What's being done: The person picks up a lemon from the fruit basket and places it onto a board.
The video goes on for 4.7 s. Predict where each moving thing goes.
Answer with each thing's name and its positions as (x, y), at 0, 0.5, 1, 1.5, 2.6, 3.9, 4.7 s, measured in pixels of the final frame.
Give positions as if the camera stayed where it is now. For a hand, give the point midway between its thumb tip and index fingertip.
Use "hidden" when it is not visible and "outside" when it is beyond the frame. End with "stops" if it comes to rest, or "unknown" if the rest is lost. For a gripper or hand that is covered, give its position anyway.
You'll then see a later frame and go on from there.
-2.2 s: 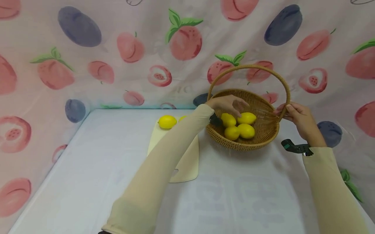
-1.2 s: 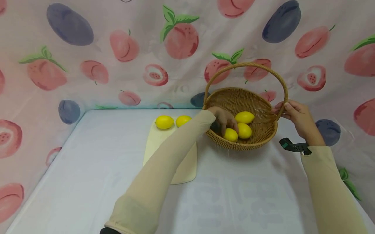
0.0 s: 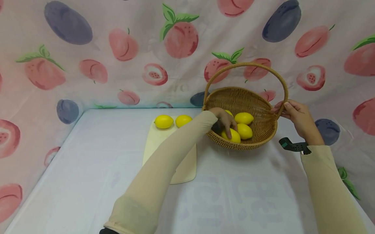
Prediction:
yellow lemon: (232, 136) (235, 132) (242, 120) (244, 106) (227, 100) (181, 128) (182, 135)
left hand: (235, 136) (240, 130) (244, 117) (245, 105) (229, 98) (185, 128) (185, 134)

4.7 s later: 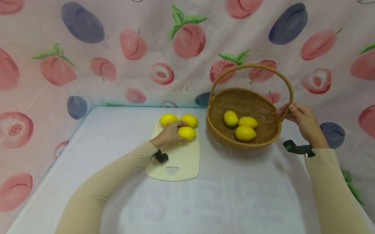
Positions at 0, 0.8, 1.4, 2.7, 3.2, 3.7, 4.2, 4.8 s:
left hand: (189, 133) (187, 133) (187, 131) (190, 117) (217, 108) (244, 104) (253, 119) (250, 128)

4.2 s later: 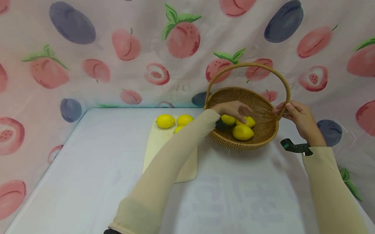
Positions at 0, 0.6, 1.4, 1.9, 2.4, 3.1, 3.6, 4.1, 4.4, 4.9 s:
left hand: (250, 118) (247, 127) (244, 132) (244, 133) (243, 135) (242, 136) (244, 135) (244, 136) (243, 135) (248, 126)

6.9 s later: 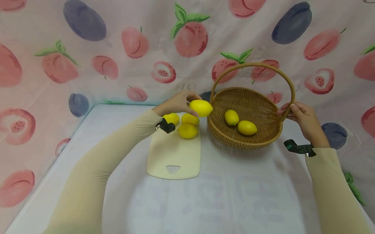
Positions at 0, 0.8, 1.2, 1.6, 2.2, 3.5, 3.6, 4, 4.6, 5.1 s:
yellow lemon: (201, 108) (170, 122) (165, 128) (165, 131) (165, 131) stops
left hand: (202, 109) (172, 123) (167, 129) (167, 131) (168, 131) (167, 130) stops

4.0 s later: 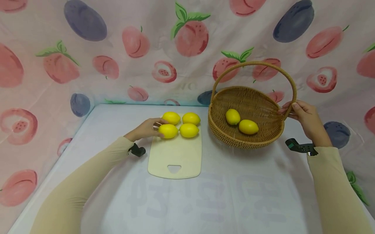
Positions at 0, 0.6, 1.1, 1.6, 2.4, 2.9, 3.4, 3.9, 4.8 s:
left hand: (168, 130) (167, 127) (168, 127) (168, 129) (167, 128) (167, 121) (185, 110) (215, 102) (256, 106)

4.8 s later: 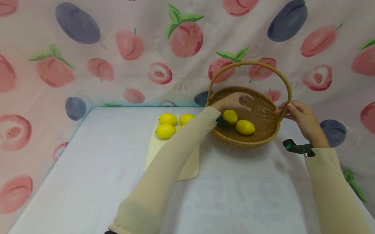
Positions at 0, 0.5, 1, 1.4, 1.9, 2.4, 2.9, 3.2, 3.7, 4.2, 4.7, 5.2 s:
yellow lemon: (246, 127) (246, 127) (245, 128) (245, 131) (245, 132) (248, 133) (250, 133) (251, 131) (258, 116) (256, 106) (250, 105) (233, 111)
left hand: (252, 105) (253, 118) (250, 124) (246, 127) (248, 130) (249, 132) (252, 132) (253, 130) (259, 117) (257, 107) (251, 105) (234, 111)

